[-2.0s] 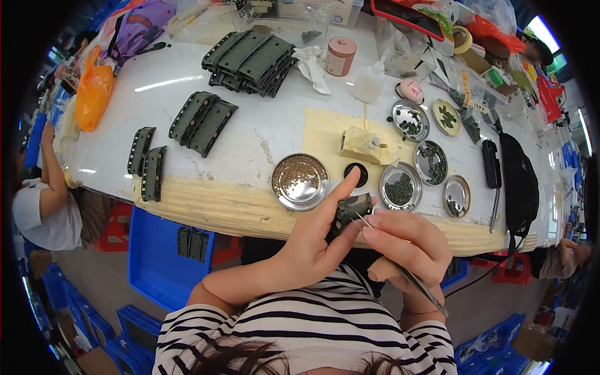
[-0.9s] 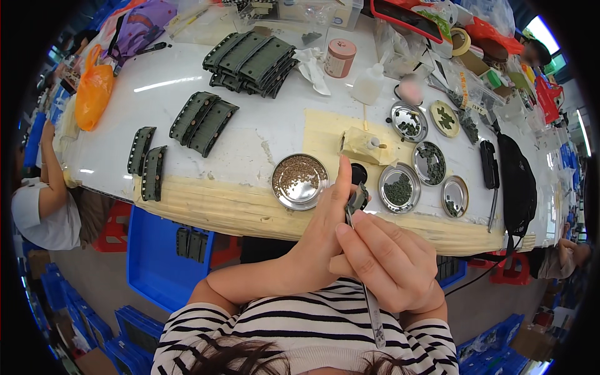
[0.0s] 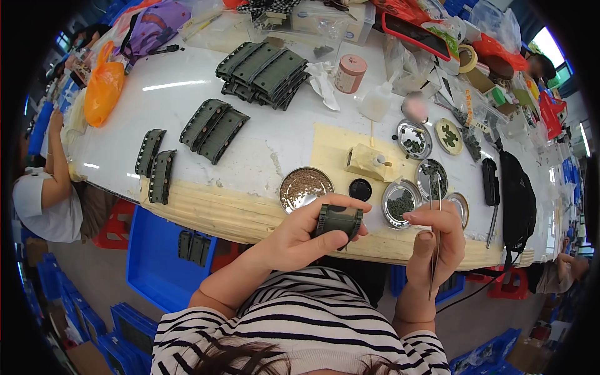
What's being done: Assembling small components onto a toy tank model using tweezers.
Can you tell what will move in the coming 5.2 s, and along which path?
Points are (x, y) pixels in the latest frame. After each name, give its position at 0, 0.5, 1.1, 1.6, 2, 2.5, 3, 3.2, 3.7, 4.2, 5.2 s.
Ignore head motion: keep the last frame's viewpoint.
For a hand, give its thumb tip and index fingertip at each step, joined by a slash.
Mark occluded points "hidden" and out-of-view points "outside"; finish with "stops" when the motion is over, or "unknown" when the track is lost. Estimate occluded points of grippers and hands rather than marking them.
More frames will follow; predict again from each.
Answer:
green toy tank hull: (338, 223) (338, 234) (338, 239) (338, 242) (328, 229) (330, 231) (332, 239) (331, 240) (331, 240) (340, 228) (337, 227)
metal tweezers: (435, 236) (432, 237) (407, 257) (401, 253) (433, 205) (436, 199) (414, 216) (413, 216) (418, 215) (406, 198) (414, 215)
thin glue applicator stick: (386, 163) (386, 163) (386, 163) (386, 163) (386, 163) (403, 166) (374, 199) (373, 200) (381, 193) (388, 158) (376, 197)
left hand: (339, 234)/(363, 212) (319, 210)/(368, 216) (322, 213)/(366, 220) (323, 222)/(364, 233) (322, 201)/(349, 212) (323, 192)/(350, 211) (327, 198)/(353, 215) (327, 199)/(354, 216) (326, 198)/(356, 213) (332, 207)/(351, 187) (355, 237)/(344, 189)
right hand: (408, 228)/(413, 216) (408, 227)/(411, 216) (364, 268)/(372, 227) (349, 260)/(348, 231) (407, 173)/(411, 163) (406, 174)/(417, 166) (386, 192)/(384, 189) (382, 192)/(384, 190) (389, 186)/(393, 186) (396, 158)/(405, 159) (391, 189)/(388, 187)

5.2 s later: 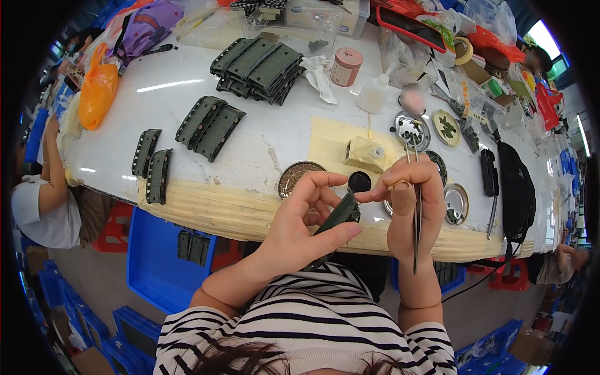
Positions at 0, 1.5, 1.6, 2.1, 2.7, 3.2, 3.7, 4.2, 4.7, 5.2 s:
green toy tank hull: (337, 220) (332, 230) (331, 230) (329, 229) (326, 213) (324, 214) (216, 207) (173, 181) hidden hidden
metal tweezers: (416, 206) (415, 208) (415, 207) (437, 198) (398, 185) (415, 182) (435, 209) (442, 214) (458, 227) (429, 234)
thin glue applicator stick: (377, 188) (377, 185) (377, 184) (402, 161) (384, 145) (379, 144) stops
left hand: (356, 230)/(343, 182) (321, 193)/(363, 200) (322, 192)/(363, 200) (320, 191)/(362, 199) (331, 220)/(335, 202) (328, 222)/(332, 199) (218, 199)/(199, 171) (175, 179)/(161, 171) (197, 136)/(177, 117) (202, 133)/(187, 107)
right hand: (392, 181)/(389, 178) (389, 177)/(390, 178) (390, 177)/(390, 177) (413, 155)/(414, 159) (384, 151)/(392, 142) (386, 155)/(404, 145) (415, 172)/(417, 165) (426, 186)/(425, 176) (471, 238)/(442, 193) (400, 222)/(411, 213)

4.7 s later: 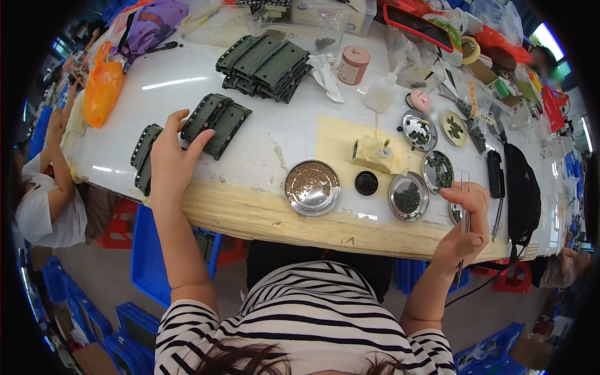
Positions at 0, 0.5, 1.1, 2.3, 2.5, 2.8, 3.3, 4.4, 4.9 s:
green toy tank hull: (202, 115) (207, 115) (334, 245) (342, 220) (353, 219) (360, 221) (359, 227) (356, 225) (313, 197)
metal tweezers: (464, 230) (435, 235) (397, 263) (435, 197) (444, 225) (433, 236) (404, 272) (400, 270) (416, 199)
left hand: (204, 133)/(184, 114) (208, 130)/(194, 103) (317, 275)/(320, 182) (343, 220)/(350, 214) (356, 217)/(361, 223) (361, 211)/(366, 230) (353, 204)/(362, 229) (351, 208)/(368, 218) (313, 205)/(307, 152)
right hand: (477, 241)/(449, 195) (407, 223)/(418, 214) (337, 279)/(379, 258) (414, 191)/(409, 191) (408, 213)/(403, 211) (383, 232)/(382, 220) (360, 266)/(371, 234) (364, 264)/(374, 232) (388, 186)/(383, 185)

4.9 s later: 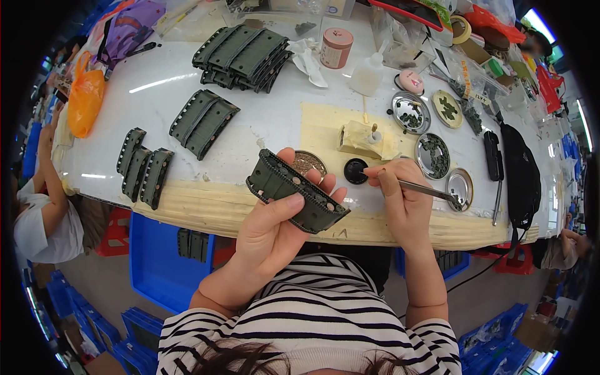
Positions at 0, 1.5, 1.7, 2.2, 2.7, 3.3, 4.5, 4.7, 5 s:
green toy tank hull: (297, 192) (305, 190) (305, 191) (304, 191) (304, 192) (307, 197) (312, 196) stops
metal tweezers: (411, 186) (417, 219) (416, 220) (412, 220) (409, 232) (401, 248) (405, 261) stops
left hand: (298, 200)/(289, 143) (295, 183)/(304, 156) (296, 182)/(303, 157) (296, 182)/(305, 158) (300, 183)/(300, 161) (299, 191)/(300, 161) (303, 190)/(310, 156) stops
right hand: (380, 173)/(374, 172) (378, 211)/(363, 202) (375, 210)/(361, 202) (371, 215)/(358, 204) (369, 219)/(358, 207) (369, 238)/(358, 218) (375, 280)/(362, 229) (367, 278)/(360, 230) (360, 267)/(360, 230)

